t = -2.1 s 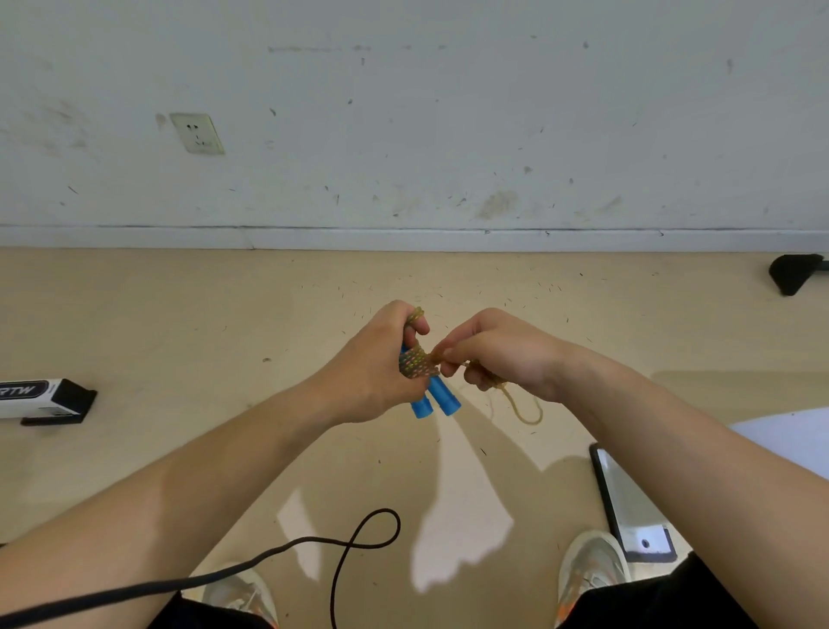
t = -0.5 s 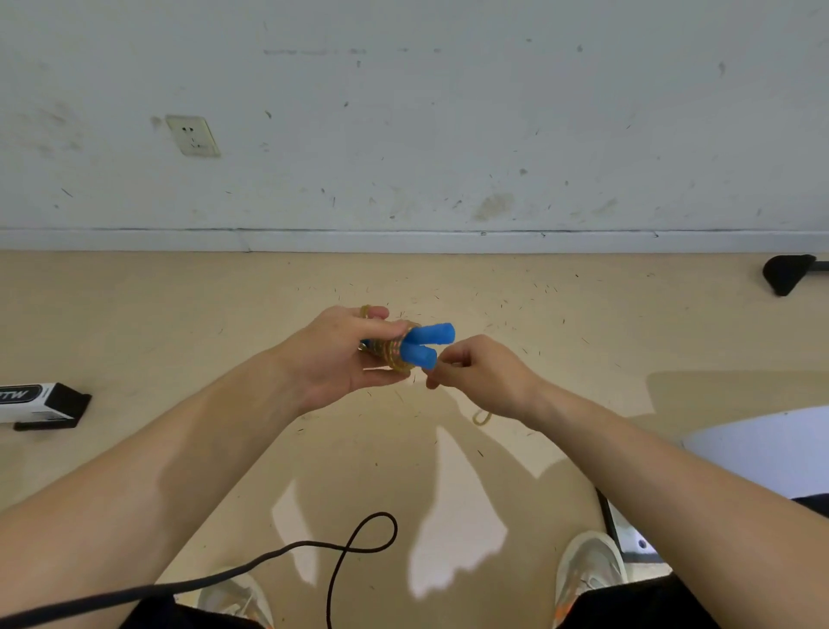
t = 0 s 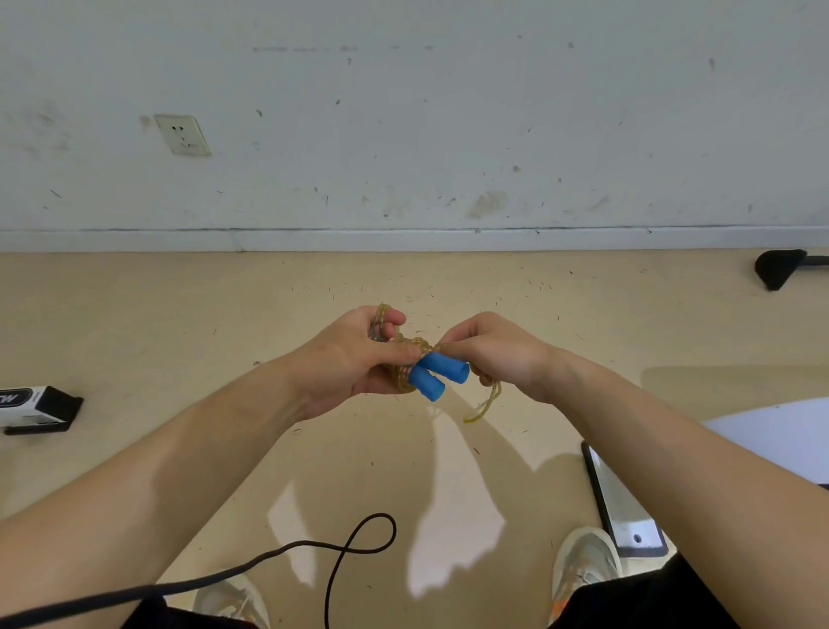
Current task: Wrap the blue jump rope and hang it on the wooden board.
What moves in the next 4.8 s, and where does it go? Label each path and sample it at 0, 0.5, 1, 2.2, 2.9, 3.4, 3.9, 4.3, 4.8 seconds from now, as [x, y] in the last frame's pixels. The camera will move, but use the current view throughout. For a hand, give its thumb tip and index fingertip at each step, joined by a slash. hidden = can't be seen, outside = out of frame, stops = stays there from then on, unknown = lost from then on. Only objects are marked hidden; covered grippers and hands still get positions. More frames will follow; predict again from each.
jump rope with blue handles and tan cord: [409, 358] [404, 356] [372, 322] [407, 356] [424, 380] [430, 391] [435, 391] [449, 388] [432, 395]
left hand: [421, 354]/[411, 327] [417, 359]/[402, 320] [386, 315]/[354, 288] [425, 373]/[417, 320] [432, 401]/[433, 347] [447, 360]/[438, 341] [417, 334]/[441, 343] [400, 299]/[439, 326] [386, 294]/[434, 341]
right hand: [439, 354]/[438, 373] [447, 336]/[432, 350] [417, 333]/[424, 366] [436, 365]/[423, 363] [437, 342]/[441, 321] [438, 322]/[411, 318] [435, 331]/[406, 351] [448, 331]/[448, 362] [442, 352]/[443, 365]

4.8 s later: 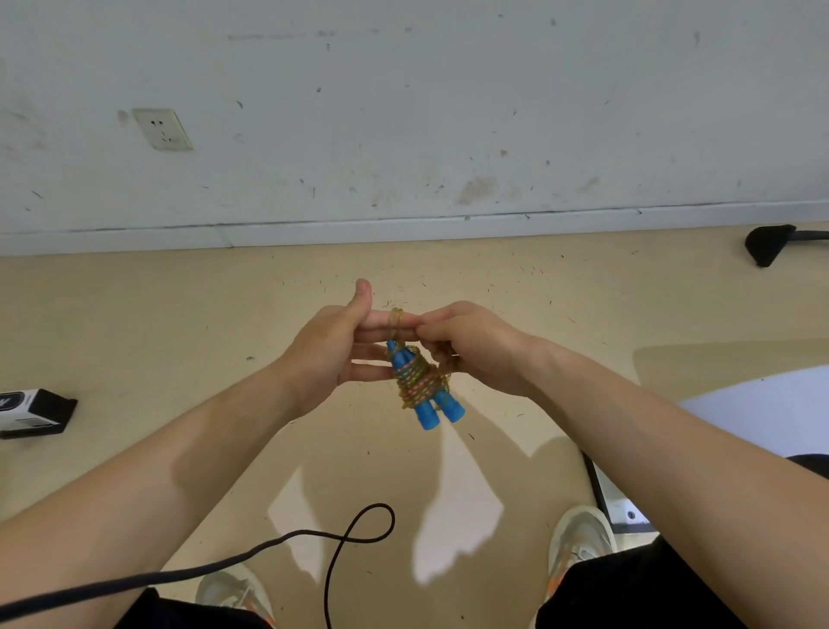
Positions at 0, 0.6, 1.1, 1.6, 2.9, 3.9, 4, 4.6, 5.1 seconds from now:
jump rope with blue handles and tan cord: [417, 380] [400, 393] [389, 386] [396, 386] [401, 395] [391, 375] [385, 369] [377, 203] outside
left hand: [367, 280]/[417, 326] [371, 289]/[413, 337] [392, 320]/[397, 328] [391, 330]/[395, 320] [392, 333]/[388, 322] [382, 316]/[379, 303] [379, 308]/[383, 298] [374, 167]/[372, 156] outside
right hand: [426, 337]/[427, 350] [411, 325]/[404, 337] [408, 323]/[407, 336] [406, 336]/[403, 347] [386, 348]/[388, 370] [394, 356]/[391, 360] [389, 350]/[390, 343] [385, 174]/[386, 186] outside

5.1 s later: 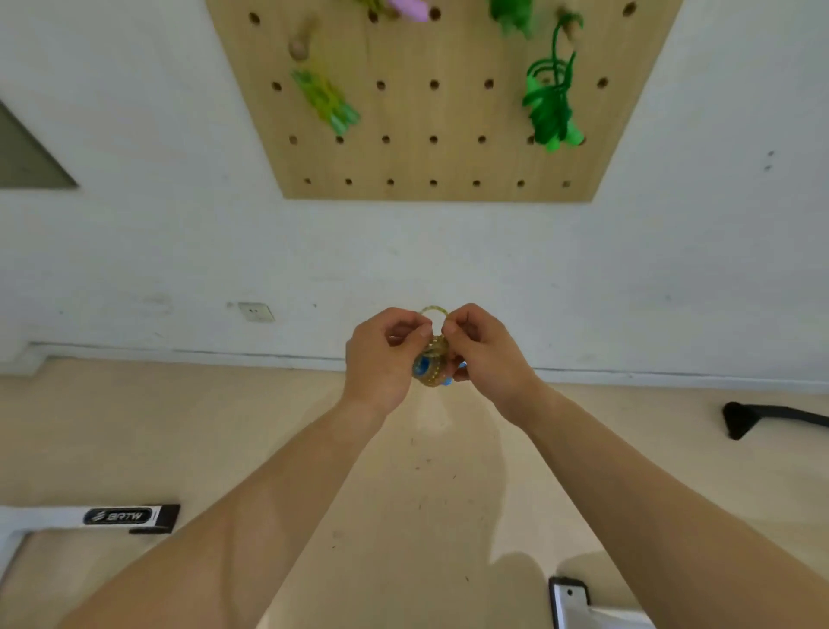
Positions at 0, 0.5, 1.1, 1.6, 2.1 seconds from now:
jump rope with blue handles and tan cord: [434, 364] outside hidden hidden hidden
left hand: [422, 328]/[427, 326] outside unknown
right hand: [450, 328]/[447, 338] outside unknown

